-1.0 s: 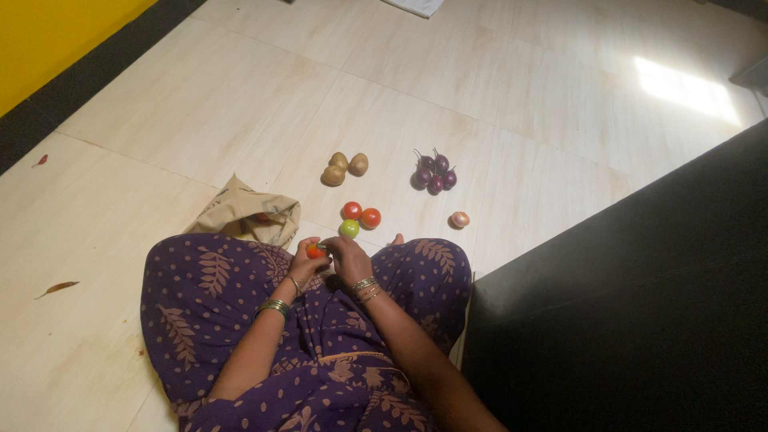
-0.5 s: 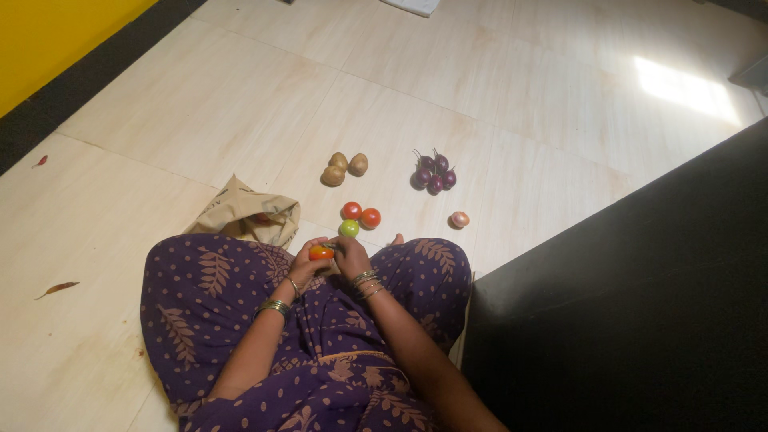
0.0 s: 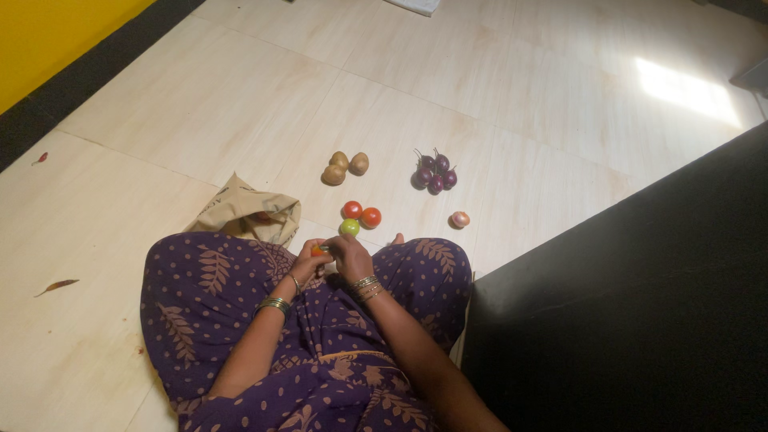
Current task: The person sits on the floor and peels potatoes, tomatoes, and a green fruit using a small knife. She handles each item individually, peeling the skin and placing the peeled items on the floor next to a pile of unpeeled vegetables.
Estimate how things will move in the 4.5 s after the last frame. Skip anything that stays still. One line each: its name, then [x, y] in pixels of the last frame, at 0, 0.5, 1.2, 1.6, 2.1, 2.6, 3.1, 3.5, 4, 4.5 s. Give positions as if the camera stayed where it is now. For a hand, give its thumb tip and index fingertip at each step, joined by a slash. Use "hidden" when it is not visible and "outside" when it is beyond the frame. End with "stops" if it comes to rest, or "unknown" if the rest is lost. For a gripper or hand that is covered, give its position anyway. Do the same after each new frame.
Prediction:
red tomato: [318, 251] [320, 248] [320, 250] [322, 251] [306, 238] [340, 205] [369, 182] [362, 187] [349, 176] [349, 176]
small dark green tomato stem: hidden [336, 244] [335, 240] hidden hidden hidden hidden [372, 175] [431, 220] [427, 241]
left hand: [331, 255]/[326, 241] [326, 255]/[321, 239] [316, 240]/[321, 238] [313, 231]/[322, 234] [290, 222]/[317, 232] [310, 223]/[330, 232] [319, 232]/[332, 236] [323, 235]/[333, 237] [336, 238]/[339, 232] [371, 253]/[361, 242]
right hand: [335, 249]/[329, 242] [337, 250]/[334, 241] [336, 247]/[334, 240] [330, 247]/[326, 240] [309, 245]/[305, 228] [332, 215]/[340, 191] [359, 188]/[371, 172] [371, 179]/[372, 174] [416, 217]/[421, 207] [418, 245]/[421, 226]

